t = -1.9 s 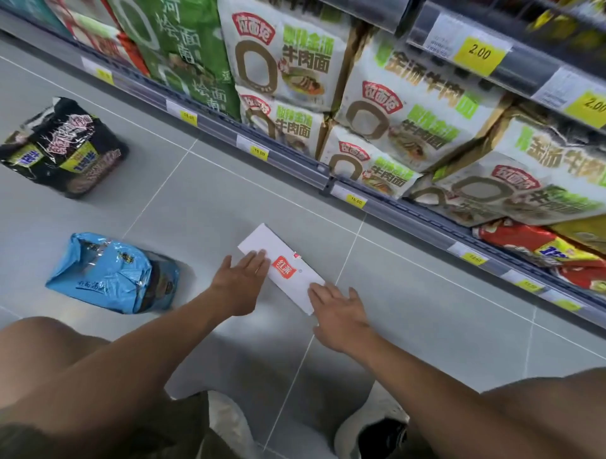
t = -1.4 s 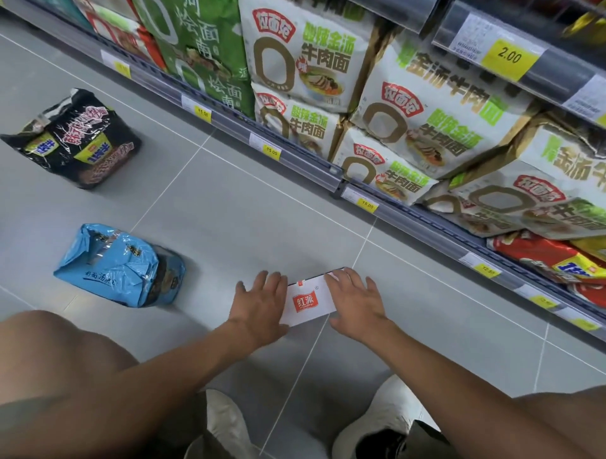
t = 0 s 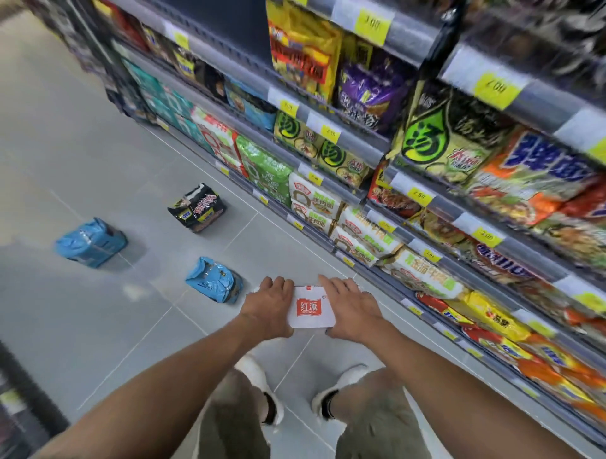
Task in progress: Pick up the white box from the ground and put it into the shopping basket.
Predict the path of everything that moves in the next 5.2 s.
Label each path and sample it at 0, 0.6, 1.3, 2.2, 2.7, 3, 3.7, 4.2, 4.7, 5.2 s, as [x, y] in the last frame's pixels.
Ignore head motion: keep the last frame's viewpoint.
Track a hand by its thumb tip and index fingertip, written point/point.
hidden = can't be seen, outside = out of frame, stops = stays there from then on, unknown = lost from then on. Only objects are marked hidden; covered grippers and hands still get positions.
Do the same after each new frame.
white box with red logo: [310, 308] [440, 307] outside outside hidden hidden hidden hidden hidden hidden
left hand: [296, 326]/[293, 283] [435, 341]/[419, 252] outside unknown
right hand: [325, 329]/[322, 272] [458, 347]/[463, 267] outside unknown

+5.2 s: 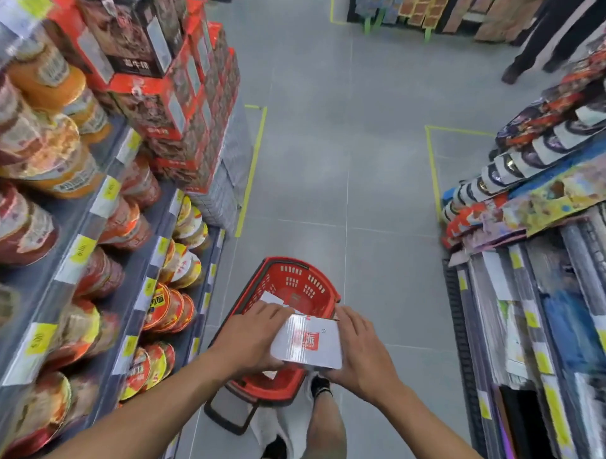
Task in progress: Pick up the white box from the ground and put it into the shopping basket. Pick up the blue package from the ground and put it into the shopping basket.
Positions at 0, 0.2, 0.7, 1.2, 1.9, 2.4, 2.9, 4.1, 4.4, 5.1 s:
white box with red logo: [306, 342] [311, 312] [312, 297] [314, 282] [287, 286] [289, 299] [288, 288] [300, 332] [300, 332] hidden
left hand: [294, 360]/[295, 303] [297, 324]/[295, 279] [300, 294]/[297, 262] [302, 278]/[296, 258] [286, 310]/[282, 292] [284, 323]/[286, 307] [288, 305]/[281, 288] [193, 339]/[144, 281] [163, 451]/[71, 423] unknown
right hand: [311, 364]/[337, 302] [333, 323]/[353, 277] [346, 298]/[340, 266] [322, 282]/[326, 261] [285, 286]/[301, 269] [291, 300]/[302, 285] [286, 291]/[299, 269] [209, 361]/[207, 240] [203, 449]/[155, 327] unknown

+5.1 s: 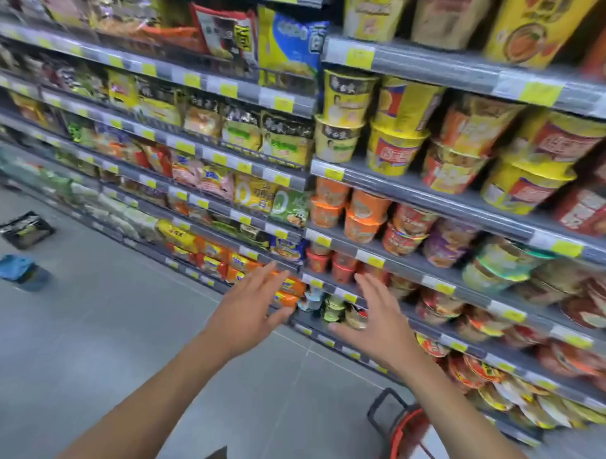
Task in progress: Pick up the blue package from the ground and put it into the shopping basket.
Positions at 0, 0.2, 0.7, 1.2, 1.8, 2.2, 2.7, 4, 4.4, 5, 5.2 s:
left hand: [293, 305]/[288, 268] [163, 313]/[165, 276] outside outside outside outside outside outside outside outside outside/[3, 268]
right hand: [330, 322]/[356, 270] [215, 316]/[246, 260] [10, 328]/[55, 264] outside outside outside outside outside outside/[12, 243] [17, 259]/[14, 272] [21, 264]/[13, 272]

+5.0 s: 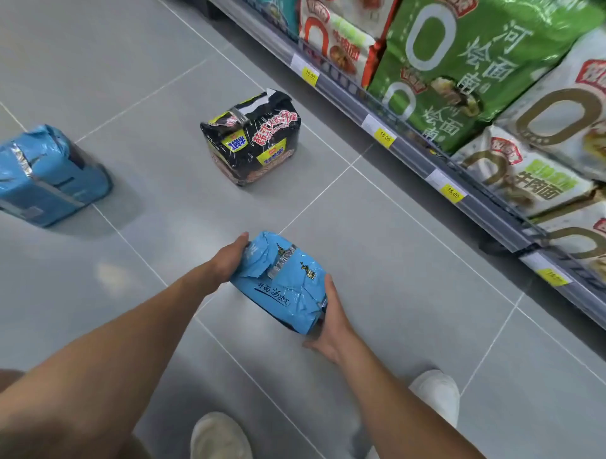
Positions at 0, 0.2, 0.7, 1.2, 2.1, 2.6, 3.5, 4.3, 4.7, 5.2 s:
blue noodle package: [281, 282] [283, 282] [303, 266] hidden hidden hidden hidden hidden hidden hidden
left hand: [247, 232]/[261, 251] [253, 238]/[264, 262] [264, 209]/[282, 242] unknown
right hand: [324, 272]/[295, 287] [322, 277]/[293, 285] [331, 248]/[318, 257] unknown

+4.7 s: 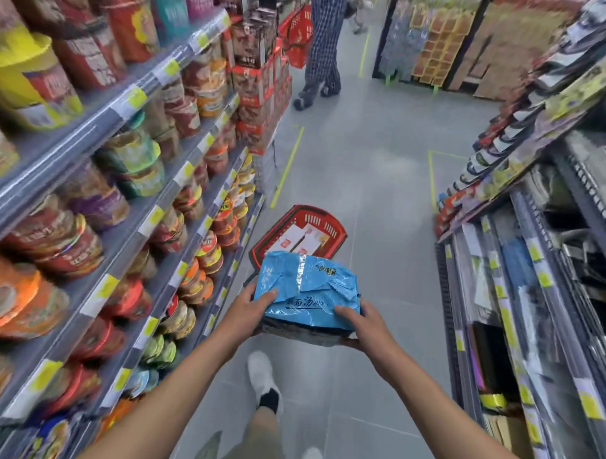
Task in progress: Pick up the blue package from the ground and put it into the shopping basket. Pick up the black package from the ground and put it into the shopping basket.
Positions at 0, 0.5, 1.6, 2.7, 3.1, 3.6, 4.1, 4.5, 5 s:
blue noodle package: [307, 295] [311, 213] [327, 190] [322, 203] [322, 208] [322, 208] [322, 208] hidden hidden
left hand: [277, 287]/[276, 281] [290, 197]/[289, 196] [312, 173]/[315, 175] [307, 197]/[309, 192] [305, 166]/[310, 161] [297, 120]/[295, 98] [260, 88]/[237, 56] [171, 181]/[104, 149] unknown
right hand: [337, 306]/[337, 296] [330, 216]/[333, 211] [340, 189]/[340, 188] [326, 195]/[334, 205] [325, 173]/[333, 172] [310, 109]/[327, 95] [283, 84]/[270, 51] [205, 166]/[150, 115] unknown

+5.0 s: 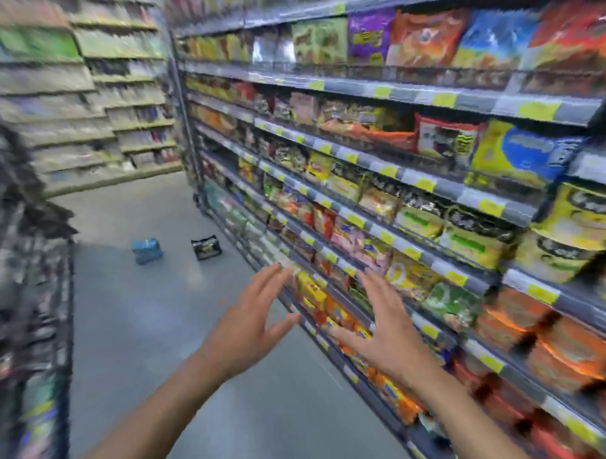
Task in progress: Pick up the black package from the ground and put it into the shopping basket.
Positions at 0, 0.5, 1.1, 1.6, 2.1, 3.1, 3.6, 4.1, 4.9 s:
left hand: [298, 313]/[292, 266] [191, 320]/[169, 274] [240, 313]/[216, 275] [214, 298]/[192, 264] [147, 258]/[128, 231] [179, 181]/[169, 168] [173, 168]/[165, 160] [161, 159]/[155, 154] [160, 150]/[154, 145]
right hand: [329, 326]/[357, 264] [231, 311]/[243, 246] [276, 309]/[279, 251] [248, 292]/[252, 243] [182, 246]/[193, 211] [198, 180]/[206, 166] [193, 164]/[199, 157] [182, 159]/[188, 150] [176, 150]/[183, 149]

